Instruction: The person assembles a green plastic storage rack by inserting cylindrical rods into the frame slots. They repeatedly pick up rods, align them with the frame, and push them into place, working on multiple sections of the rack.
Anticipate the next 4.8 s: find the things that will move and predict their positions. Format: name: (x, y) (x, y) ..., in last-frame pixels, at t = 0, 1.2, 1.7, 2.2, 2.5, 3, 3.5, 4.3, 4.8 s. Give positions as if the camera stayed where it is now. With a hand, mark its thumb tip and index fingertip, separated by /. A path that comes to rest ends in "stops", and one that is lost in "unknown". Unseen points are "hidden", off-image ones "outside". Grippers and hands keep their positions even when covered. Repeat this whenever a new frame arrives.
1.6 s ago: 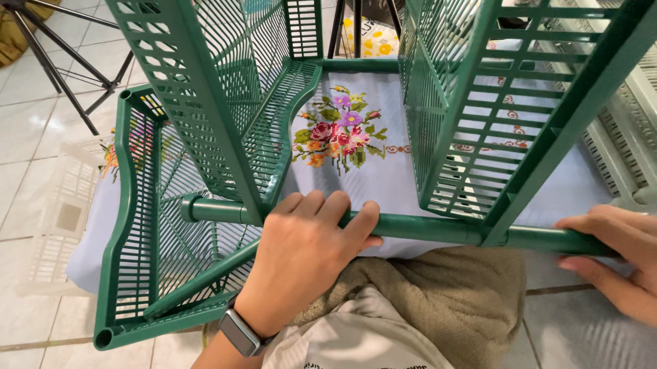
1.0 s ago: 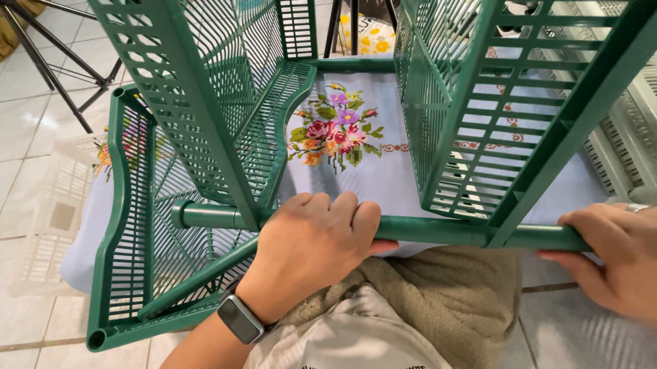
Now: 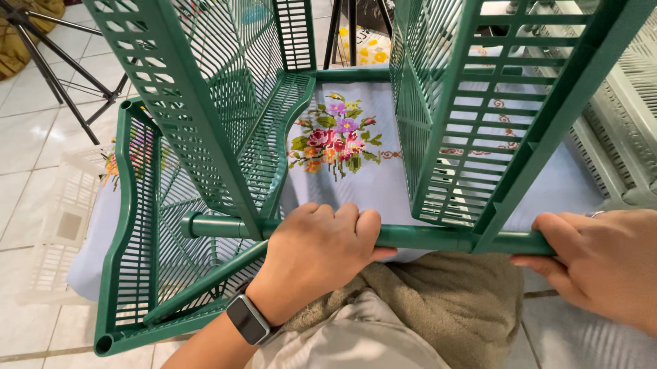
green plastic storage rack: (372, 135) (416, 130) (426, 128) (432, 133) (428, 138) (428, 143) (423, 150) stops
green plastic rod: (554, 244) (571, 225) (576, 225) (578, 230) (567, 233) (567, 231) (563, 240) (555, 239) (554, 239)
green slotted basket tray: (189, 238) (189, 238) (189, 238) (176, 208) (180, 207) (188, 203) stops
left hand: (393, 249)/(352, 237) (384, 265)/(405, 231) (381, 313)/(391, 297) (271, 296)/(261, 288) (276, 300)/(264, 287) (330, 317)/(334, 301) (361, 312)/(370, 282) (356, 318)/(362, 287) (339, 339)/(346, 321)
right hand: (523, 258)/(560, 245) (551, 242)/(555, 217) (557, 237)/(560, 219) (558, 247)/(557, 226) (538, 252)/(540, 226) (523, 252)/(525, 225) (486, 267)/(508, 263) (395, 281)/(396, 266) (377, 288)/(373, 275)

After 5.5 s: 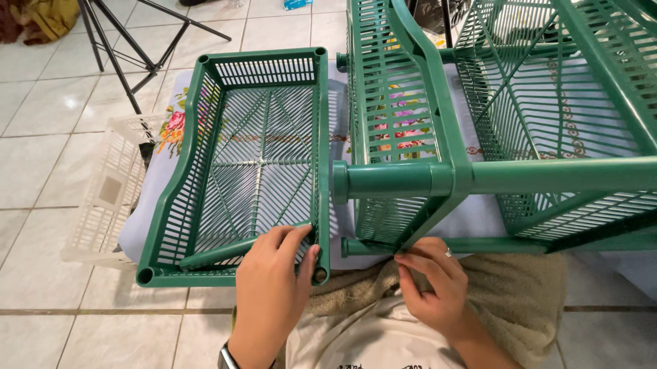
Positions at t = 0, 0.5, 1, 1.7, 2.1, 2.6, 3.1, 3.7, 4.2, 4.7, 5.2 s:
green plastic rod: (244, 247) (245, 246) (245, 249) (231, 265) (233, 263) (285, 276) (359, 278) (412, 270) (410, 269) (416, 276) (432, 279)
left hand: (315, 250)/(306, 228) (313, 244)/(298, 223) (313, 244)/(302, 230) (317, 241)/(294, 256) (335, 253)/(307, 258) (381, 280)/(356, 284) (369, 278)/(346, 265) (325, 276)/(307, 278) (340, 290)/(329, 261) (354, 300)/(339, 267) (363, 294)/(355, 263)
right hand: (402, 263)/(402, 253) (402, 263)/(401, 253) (402, 264)/(399, 254) (401, 263)/(399, 254) (398, 269)/(399, 256) (365, 317)/(378, 280) (439, 290)/(440, 266) (521, 264)/(504, 247) (512, 267)/(494, 249) (506, 272)/(493, 253) (489, 289)/(504, 258)

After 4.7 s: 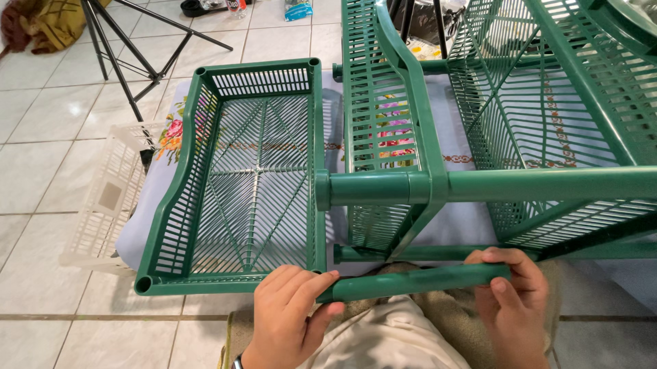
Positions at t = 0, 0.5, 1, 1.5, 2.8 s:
green plastic rod: (409, 282) (423, 284) (438, 276) (512, 276) (635, 273)
left hand: (346, 305)/(332, 273) (355, 300)/(347, 269) (381, 296)/(373, 262) (369, 247)/(358, 217) (380, 212)/(360, 151)
right hand: (498, 278)/(486, 259) (481, 294)/(495, 264) (477, 284)/(487, 251) (551, 274)/(565, 249) (601, 260)/(621, 241)

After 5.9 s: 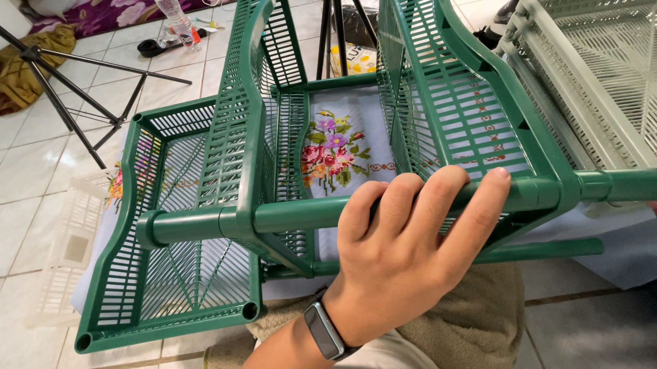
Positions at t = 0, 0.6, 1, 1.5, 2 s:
left hand: (467, 200)/(499, 167) (466, 197)/(493, 165) (463, 195)/(485, 173) (474, 189)/(480, 179) (483, 186)/(482, 174)
right hand: (618, 213)/(624, 193) (616, 210)/(621, 191) (615, 206)/(620, 187) (614, 195)/(620, 176) (617, 218)/(604, 185)

